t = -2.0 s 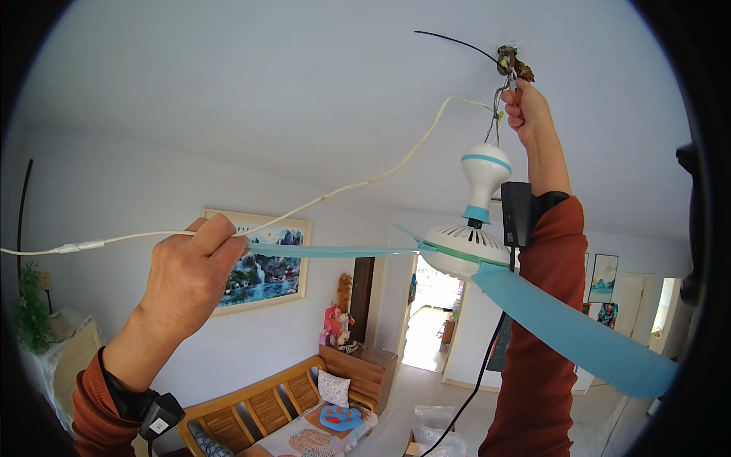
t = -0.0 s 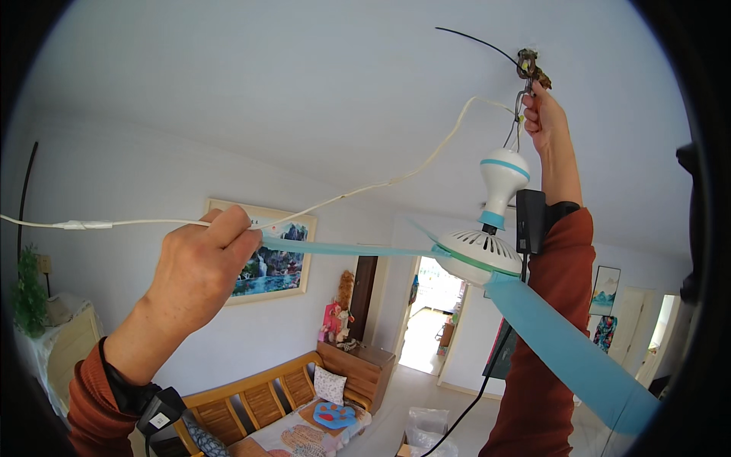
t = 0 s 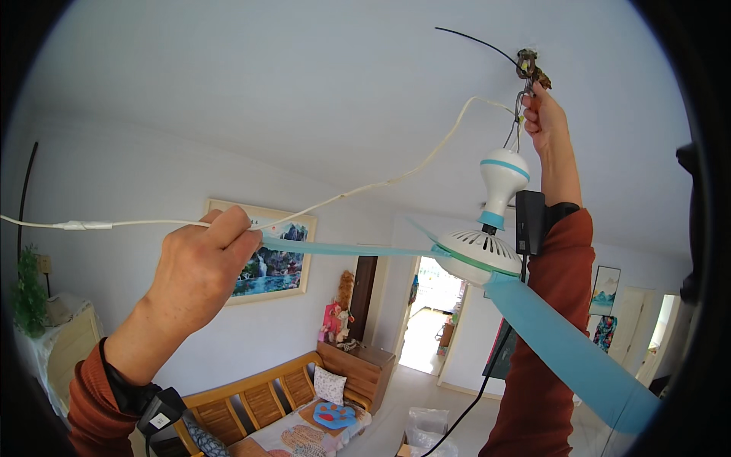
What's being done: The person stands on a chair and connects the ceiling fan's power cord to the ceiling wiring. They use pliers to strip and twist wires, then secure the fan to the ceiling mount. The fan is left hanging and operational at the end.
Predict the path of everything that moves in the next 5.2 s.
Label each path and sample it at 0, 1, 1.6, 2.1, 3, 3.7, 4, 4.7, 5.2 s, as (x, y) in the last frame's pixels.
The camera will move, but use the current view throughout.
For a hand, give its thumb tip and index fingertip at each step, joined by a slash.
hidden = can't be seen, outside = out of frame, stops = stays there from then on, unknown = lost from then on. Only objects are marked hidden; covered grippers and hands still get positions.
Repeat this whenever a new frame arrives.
white and blue ceiling fan: (480, 251) (478, 246) (464, 228) (467, 242) (411, 174) (432, 204) (438, 208) (471, 252) (503, 277)
white power cord: (303, 213) (311, 192) (325, 210) (316, 207) (220, 100) (260, 151) (289, 180) (309, 228) (312, 247)
small metal pliers: (530, 86) (525, 103) (533, 96) (527, 101) (515, 83) (518, 90) (515, 95) (542, 109) (559, 98)
black cable tie: (483, 42) (495, 57) (495, 68) (520, 85) hidden hidden (514, 81) (524, 85) (528, 82)
left hand: (242, 253)/(248, 239) (242, 235)/(249, 223) (267, 251)/(272, 240) (251, 242)/(257, 233) (137, 157)/(142, 144) (177, 196)/(177, 184) (212, 218)/(214, 213) (236, 264)/(241, 253) (249, 271)/(251, 262)
right hand: (535, 82)/(527, 91) (528, 95)/(524, 97) (523, 104)/(530, 104) (512, 98)/(508, 104) (499, 70)/(498, 73) (494, 92)/(496, 92) (499, 99)/(503, 99) (529, 100)/(517, 99) (552, 96)/(549, 103)

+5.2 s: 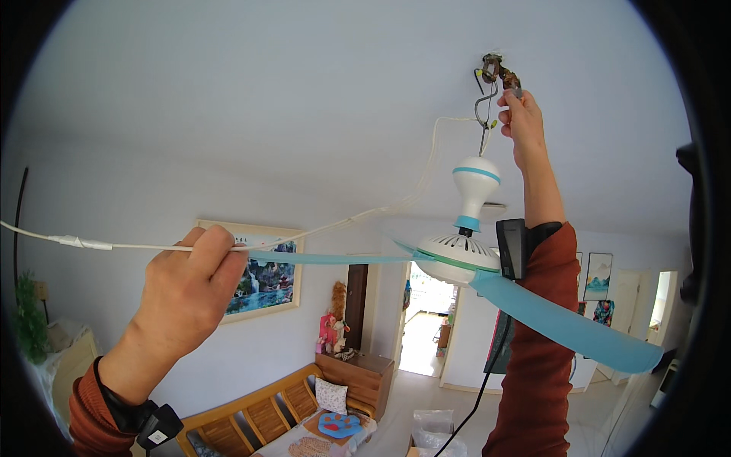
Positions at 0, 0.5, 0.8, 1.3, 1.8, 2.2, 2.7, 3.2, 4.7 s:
white and blue ceiling fan: (459, 255) (453, 245) (452, 246) (444, 243) (447, 245) (442, 241) (444, 243) (452, 251) (453, 253)
white power cord: (286, 240) (291, 226) (290, 225) (280, 215) (292, 218) (295, 216) (286, 218) (285, 226) (281, 225)
small metal pliers: (515, 89) (502, 90) (502, 89) (510, 86) (501, 86) (503, 90) (500, 83) (497, 94) (499, 83)
left hand: (234, 264)/(235, 255) (227, 254)/(231, 243) (222, 254)/(227, 243) (210, 261)/(214, 249) (222, 251)/(227, 239) (217, 254)/(224, 242) (215, 256)/(221, 243) (220, 252)/(225, 248) (221, 254)/(224, 248)
right hand: (508, 88)/(506, 95) (497, 96)/(496, 101) (499, 93)/(498, 98) (505, 88)/(500, 93) (498, 94)/(498, 96) (498, 93)/(494, 99) (499, 84)/(496, 91) (501, 90)/(495, 96) (496, 79)/(500, 91)

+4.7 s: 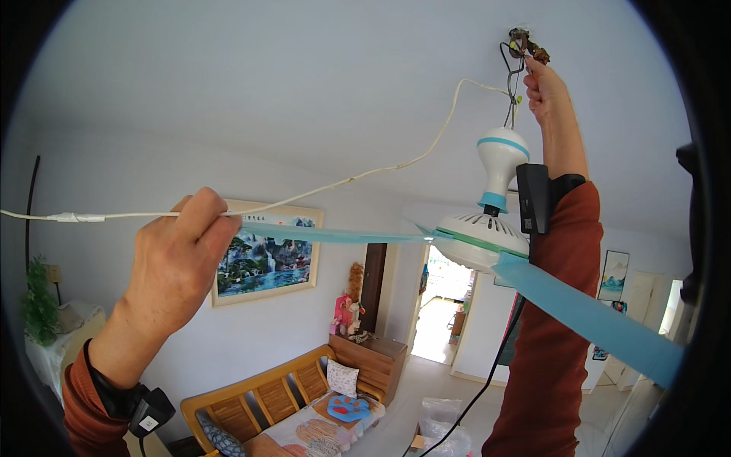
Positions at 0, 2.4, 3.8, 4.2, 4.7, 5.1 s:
white and blue ceiling fan: (482, 238) (373, 250) (452, 204) (462, 214) (456, 209) (450, 207)
white power cord: (291, 200) (252, 218) (305, 187) (288, 187) (303, 192) (273, 186)
small metal pliers: (528, 59) hidden (523, 80) (525, 66) (522, 76) (521, 59)
left hand: (224, 232)/(225, 225) (212, 253)/(214, 240) (241, 230)/(247, 216) (221, 215)/(225, 205) (233, 231)/(240, 216) (206, 224)/(211, 211)

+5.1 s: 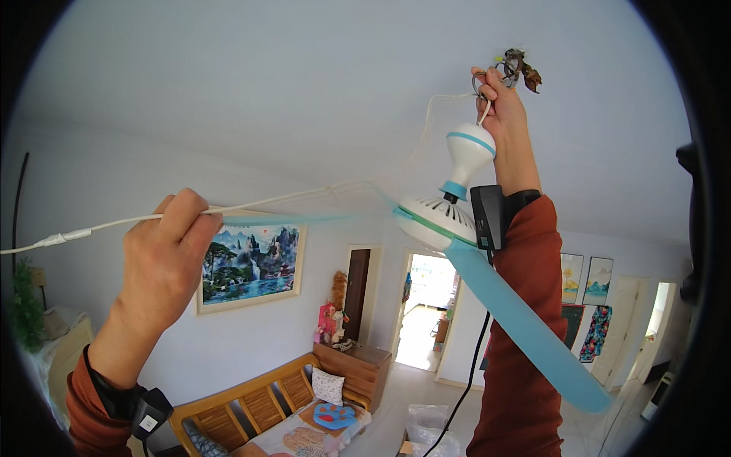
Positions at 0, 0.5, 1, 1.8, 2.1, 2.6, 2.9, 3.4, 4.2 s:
white and blue ceiling fan: (439, 221) (439, 216) (452, 230) (456, 227) (456, 229) (462, 240) (471, 246) (466, 243) (448, 232)
white power cord: (272, 199) (292, 210) (297, 212) (301, 216) (303, 217) (305, 224) (305, 205) (290, 193) (286, 188)
small metal pliers: (509, 78) (510, 96) (533, 87) (512, 94) (515, 99) (530, 99) (519, 99) (512, 87) (516, 83)
left hand: (205, 234)/(212, 222) (229, 254)/(236, 239) (234, 244)/(238, 236) (231, 258)/(239, 244) (228, 260)/(235, 247) (232, 253)/(239, 242) (227, 228)/(231, 223) (216, 218)/(221, 211) (206, 220)/(214, 211)
right hand: (490, 71)/(491, 72) (495, 95)/(497, 98) (520, 85)/(526, 85) (495, 90)/(495, 94) (497, 92)/(490, 96) (517, 92)/(510, 99) (526, 89)/(513, 95) (515, 89)/(510, 94) (511, 90)/(508, 95)

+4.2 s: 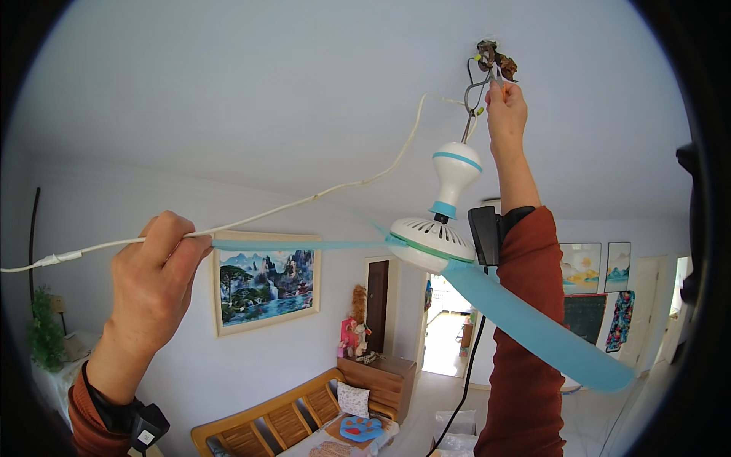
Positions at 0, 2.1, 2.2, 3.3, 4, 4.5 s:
white and blue ceiling fan: (432, 241) (450, 249) (449, 250) (441, 248) (462, 255) (455, 254)
white power cord: (263, 215) (250, 238) (250, 238) (271, 236) (279, 238) (269, 238)
left hand: (196, 249)/(199, 241) (219, 261)/(220, 257) (218, 265)/(219, 259) (213, 271)/(213, 267) (219, 272)/(223, 263) (216, 276)/(219, 262)
right hand: (493, 83)/(491, 89) (506, 66)/(496, 76) (506, 66)/(496, 77) (499, 73)/(499, 77) stops

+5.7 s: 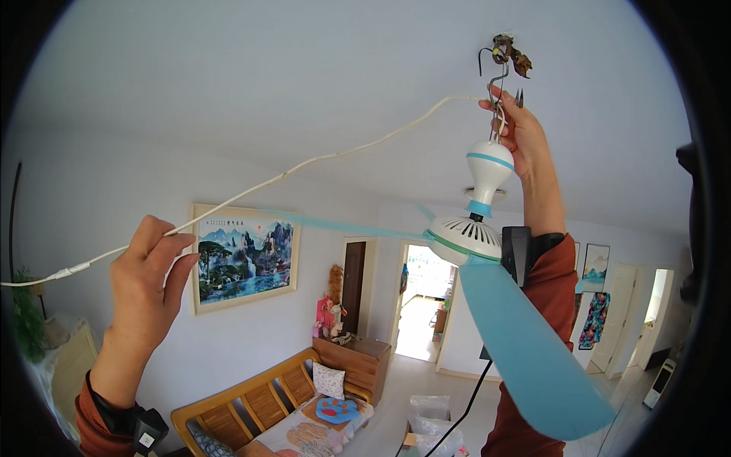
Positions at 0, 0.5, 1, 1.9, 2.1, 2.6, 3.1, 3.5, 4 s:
white and blue ceiling fan: (466, 239) (467, 237) (465, 236) (462, 230) (462, 228) (496, 249) (501, 250) (484, 243) (504, 246)
white power cord: (249, 191) (251, 188) (263, 192) (273, 96) (274, 107) (262, 181) (273, 195) (270, 212) (257, 250)
small metal pliers: (520, 99) (522, 118) (524, 124) (529, 119) (520, 121) (563, 156) (554, 239) (535, 307) hidden
left hand: (191, 256)/(189, 243) (187, 253)/(186, 239) (199, 253)/(200, 236) (264, 193)/(269, 119) (266, 196)/(263, 134) (253, 250)/(248, 203) (275, 268)/(271, 222) (254, 284)/(247, 241) (224, 323)/(218, 294)
right hand: (505, 92)/(492, 93) (505, 114)/(497, 111) (504, 123)/(504, 107) (513, 111)/(508, 121) (506, 115)/(501, 125) (553, 145)/(541, 145) (577, 263)/(563, 256) (531, 294)/(529, 274) (512, 307)/(520, 282)

